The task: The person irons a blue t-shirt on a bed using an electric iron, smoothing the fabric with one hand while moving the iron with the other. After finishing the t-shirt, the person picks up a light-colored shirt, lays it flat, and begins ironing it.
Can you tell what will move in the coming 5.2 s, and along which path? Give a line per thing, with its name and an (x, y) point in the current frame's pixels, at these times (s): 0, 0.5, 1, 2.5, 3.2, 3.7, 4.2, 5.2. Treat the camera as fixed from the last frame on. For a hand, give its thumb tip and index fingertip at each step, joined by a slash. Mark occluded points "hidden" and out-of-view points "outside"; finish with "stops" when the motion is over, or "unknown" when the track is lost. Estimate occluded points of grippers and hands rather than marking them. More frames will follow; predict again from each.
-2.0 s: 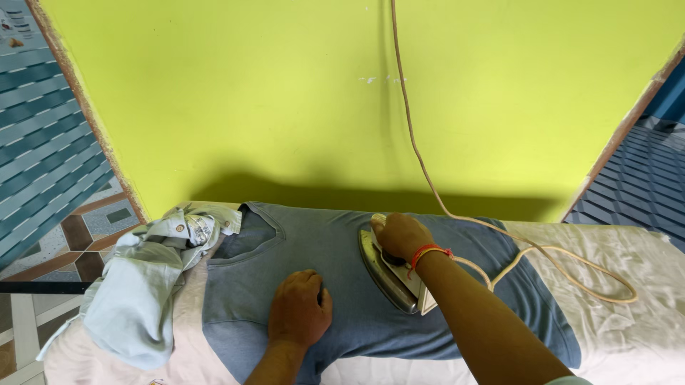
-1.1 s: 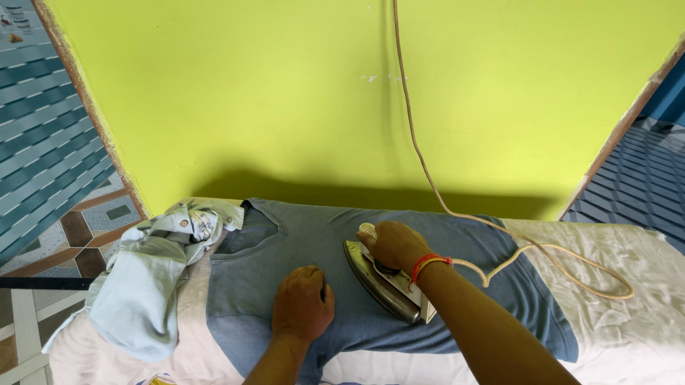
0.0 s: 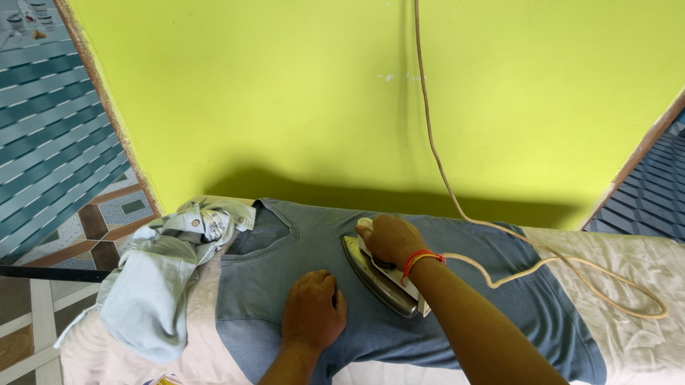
electric iron with cream handle: (385, 273) (380, 280) (371, 271) (365, 277) (372, 245) (379, 215) (391, 208) (416, 216)
left hand: (339, 291)/(333, 285) (331, 285)/(326, 282) (336, 290)/(332, 287) (328, 288)/(324, 290) (332, 247)/(323, 242) (337, 227)/(334, 211) (345, 244)/(335, 217) (360, 249)/(347, 224)
right hand: (358, 226)/(377, 243) (351, 236)/(371, 252) (344, 228)/(366, 239) (334, 242)/(357, 247) (342, 219)/(363, 223) (354, 199)/(370, 201) (372, 196)/(388, 199) (398, 213)/(411, 213)

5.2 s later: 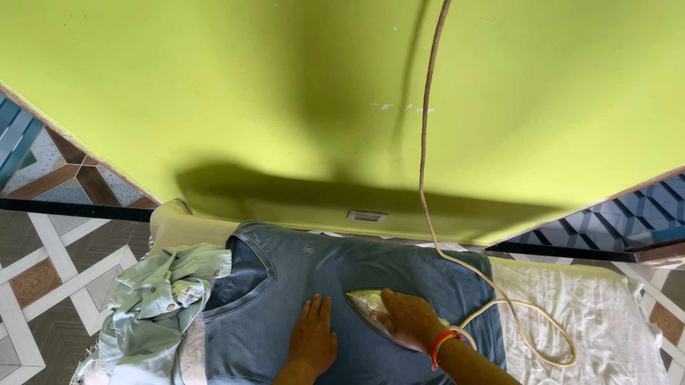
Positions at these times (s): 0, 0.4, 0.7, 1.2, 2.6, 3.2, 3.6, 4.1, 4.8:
electric iron with cream handle: (387, 317) (381, 319) (396, 323) (433, 343) (446, 336) (445, 325) (453, 326) (453, 322) (469, 322)
left hand: (333, 333)/(326, 297) (334, 353)/(338, 320) (349, 366)/(353, 330) (384, 383)/(370, 338) (422, 379)/(391, 339) (456, 374)/(411, 344) (459, 370)/(416, 342) (459, 360)/(425, 339) (528, 333)/(516, 321)
right hand: (370, 314)/(385, 305) (368, 315)/(383, 306) (381, 321)/(393, 309) (422, 339)/(428, 322) (433, 331)/(440, 316) (428, 319)/(434, 307) (437, 321)/(444, 308) (476, 304)/(471, 297) (525, 276)/(521, 273)

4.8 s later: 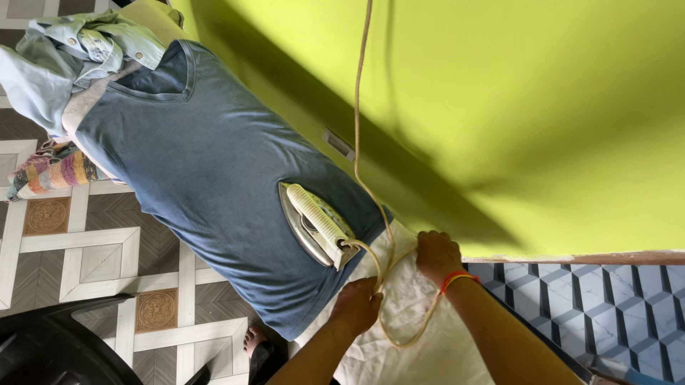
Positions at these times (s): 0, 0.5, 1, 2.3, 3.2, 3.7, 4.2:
electric iron with cream handle: (317, 225) (317, 225) (317, 225) (308, 227) (321, 268) (304, 282) (298, 297)
beige iron power cord: (359, 180) (384, 178) (385, 173) (330, 129) stops
left hand: (381, 295)/(379, 280) (403, 295)/(393, 279) (415, 279)/(385, 254) (325, 295)/(328, 291) (297, 344)/(297, 334) (291, 349)/(294, 337) (291, 334)/(273, 324)
right hand: (422, 249)/(422, 246) (413, 252)/(424, 243) (479, 221)/(483, 208) (320, 226)/(324, 217) (330, 261)/(330, 249) (309, 276)/(311, 263) (286, 288)/(301, 277)

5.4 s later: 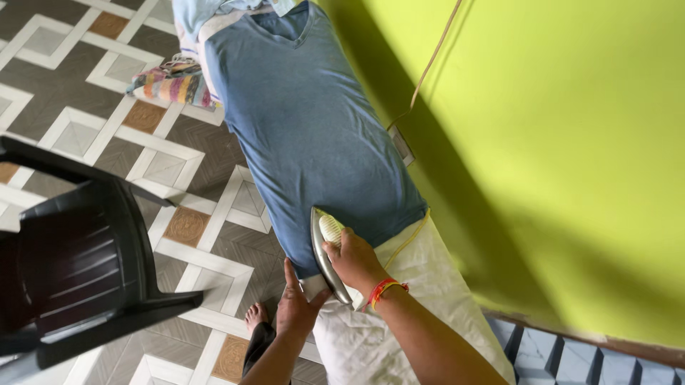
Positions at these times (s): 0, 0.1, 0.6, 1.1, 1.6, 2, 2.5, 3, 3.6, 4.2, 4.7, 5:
electric iron with cream handle: (337, 257) (338, 258) (338, 263) (326, 268) (339, 287) (357, 309) (368, 341) (380, 356) (400, 366) (398, 338) (412, 307) (394, 258)
left hand: (331, 295)/(282, 262) (338, 310)/(288, 283) (355, 337)/(306, 310) (362, 364)/(310, 330) (379, 378)/(322, 352) outside/(328, 363) outside/(338, 382) outside outside (357, 372)/outside (357, 340)/(318, 345) (351, 264)/(325, 245)
right hand: (327, 242)/(341, 239) (326, 242)/(339, 239) (327, 247)/(341, 249) (313, 250)/(329, 251) (325, 271)/(341, 268) (343, 296)/(358, 293) (358, 330)/(372, 324) (367, 346)/(383, 338) (388, 351)/(402, 343) (386, 323)/(401, 318) (400, 292)/(410, 300) (385, 240)/(392, 251)

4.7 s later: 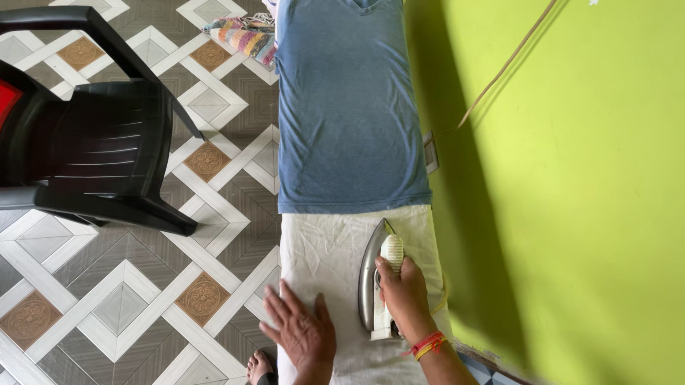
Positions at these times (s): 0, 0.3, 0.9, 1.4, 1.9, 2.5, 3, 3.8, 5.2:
electric iron with cream handle: (383, 279) (386, 224) (394, 215) (408, 201) (426, 201) (380, 172) (401, 167) (395, 162) (369, 150)
left hand: (318, 292)/(279, 281) (343, 221)/(327, 192) (348, 222)/(324, 194) (346, 226)/(320, 198) (345, 230)/(318, 202) (346, 230)/(321, 201) (348, 235)/(322, 203) (343, 236)/(319, 204) (342, 219)/(319, 193)
right hand: (378, 259)/(384, 273) (384, 201)/(387, 218) (391, 186)/(398, 206) (408, 176)/(413, 198) (430, 176)/(430, 194) (377, 146)/(387, 163) (401, 139)/(410, 160) (393, 138)/(400, 159) (365, 117)/(377, 139)

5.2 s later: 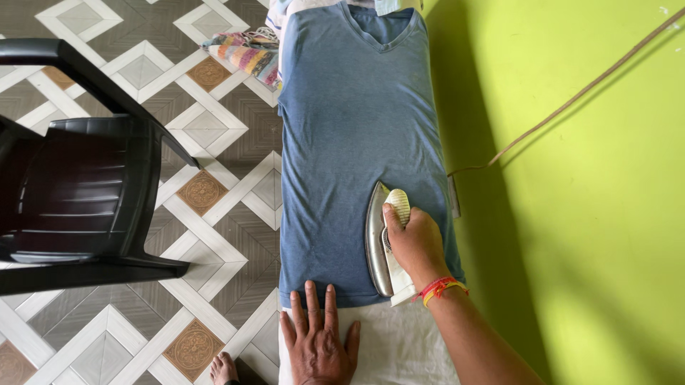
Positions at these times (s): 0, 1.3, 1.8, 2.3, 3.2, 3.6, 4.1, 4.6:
electric iron with cream handle: (390, 242) (391, 256) (393, 246) (384, 221) (516, 158) (405, 204) (392, 188) (407, 182)
left hand: (355, 323)/(326, 285) (339, 219)/(325, 184) (339, 214)/(328, 179) (340, 210)/(327, 175) (337, 202)/(310, 173) (339, 199)/(311, 171) (339, 200)/(318, 171) (341, 199)/(320, 169)
right hand: (386, 204)/(398, 224) (389, 223)/(404, 245) (391, 217)/(400, 242) (383, 187)/(394, 208) (532, 128)/(528, 153) (404, 176)/(413, 197) (392, 157)/(403, 180) (411, 148)/(422, 175)

